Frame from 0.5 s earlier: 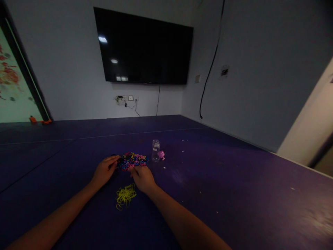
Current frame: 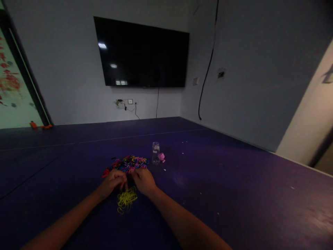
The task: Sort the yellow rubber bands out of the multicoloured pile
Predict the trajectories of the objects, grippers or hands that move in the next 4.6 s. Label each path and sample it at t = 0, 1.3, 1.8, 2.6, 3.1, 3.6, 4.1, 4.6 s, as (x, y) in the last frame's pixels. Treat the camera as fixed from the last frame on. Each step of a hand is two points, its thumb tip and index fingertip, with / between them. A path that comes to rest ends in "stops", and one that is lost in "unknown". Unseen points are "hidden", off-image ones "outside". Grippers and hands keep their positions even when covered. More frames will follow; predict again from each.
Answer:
left hand: (125, 177)/(123, 189) (126, 171)/(129, 165) (122, 168)/(123, 167) (120, 167)/(122, 168) (121, 169)/(123, 167) (120, 167)/(124, 164) (118, 167)/(120, 167) (117, 166)/(120, 164)

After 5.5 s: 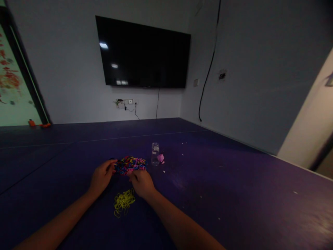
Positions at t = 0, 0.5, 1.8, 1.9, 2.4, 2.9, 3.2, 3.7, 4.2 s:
yellow rubber band: (115, 165) (121, 187) hidden hidden hidden hidden hidden hidden hidden
left hand: (114, 164)/(118, 161) (124, 180)/(130, 171) (122, 172)/(127, 170) (122, 173)/(127, 170) (127, 173)/(134, 167) (131, 172)/(131, 166) (129, 172)/(130, 164) (130, 172)/(131, 162) (130, 174)/(135, 167)
right hand: (129, 174)/(129, 182) (130, 172)/(129, 181) (135, 167)/(131, 175) (139, 163)/(135, 171) (139, 161)/(134, 160) (133, 169)/(130, 164) (131, 169)/(130, 162) (132, 167)/(129, 159) (133, 166)/(131, 160)

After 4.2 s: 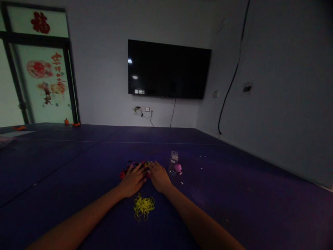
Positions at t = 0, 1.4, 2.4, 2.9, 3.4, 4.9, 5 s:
left hand: (146, 180)/(150, 173) (145, 178)/(145, 168) (141, 176)/(144, 171) (139, 175)/(145, 176) (139, 175)/(143, 178) (140, 177)/(142, 179) (140, 177)/(142, 179)
right hand: (149, 172)/(147, 166) (147, 175)/(146, 170) (152, 170)/(152, 172) (150, 172)/(150, 165) (146, 177)/(144, 169) stops

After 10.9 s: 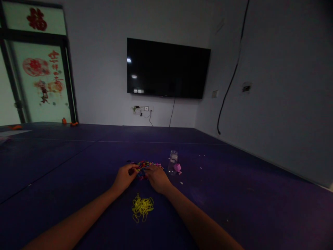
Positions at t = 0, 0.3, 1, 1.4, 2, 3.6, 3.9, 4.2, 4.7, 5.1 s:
left hand: (136, 171)/(139, 169) (136, 171)/(139, 170) (136, 170)/(140, 166) (136, 171)/(141, 168) (137, 170)/(139, 170) (142, 176)/(145, 172) (145, 174)/(147, 170) (144, 175)/(145, 169) (144, 175)/(144, 170) (141, 172)/(144, 172)
right hand: (147, 175)/(143, 175) (147, 176)/(143, 176) (147, 176)/(142, 172) (145, 177)/(139, 173) (146, 176)/(145, 178) (157, 173)/(154, 173) (155, 173)/(151, 172) (154, 173)/(149, 172) (150, 175)/(145, 170) (144, 177)/(143, 171)

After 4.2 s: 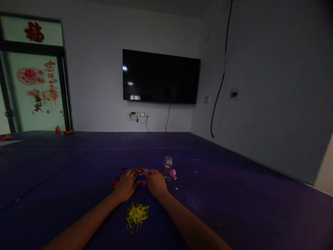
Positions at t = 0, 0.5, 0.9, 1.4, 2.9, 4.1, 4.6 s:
left hand: (140, 182)/(141, 176) (139, 182)/(140, 177) (136, 179)/(140, 179) (135, 180)/(139, 180) (136, 180)/(140, 178) (136, 181)/(141, 181) (136, 181)/(140, 182)
right hand: (150, 179)/(145, 179) (146, 182)/(140, 177) (140, 184)/(138, 177) (140, 184)/(139, 177) (141, 181)/(138, 175) (138, 182)/(138, 177) (139, 182)/(139, 179)

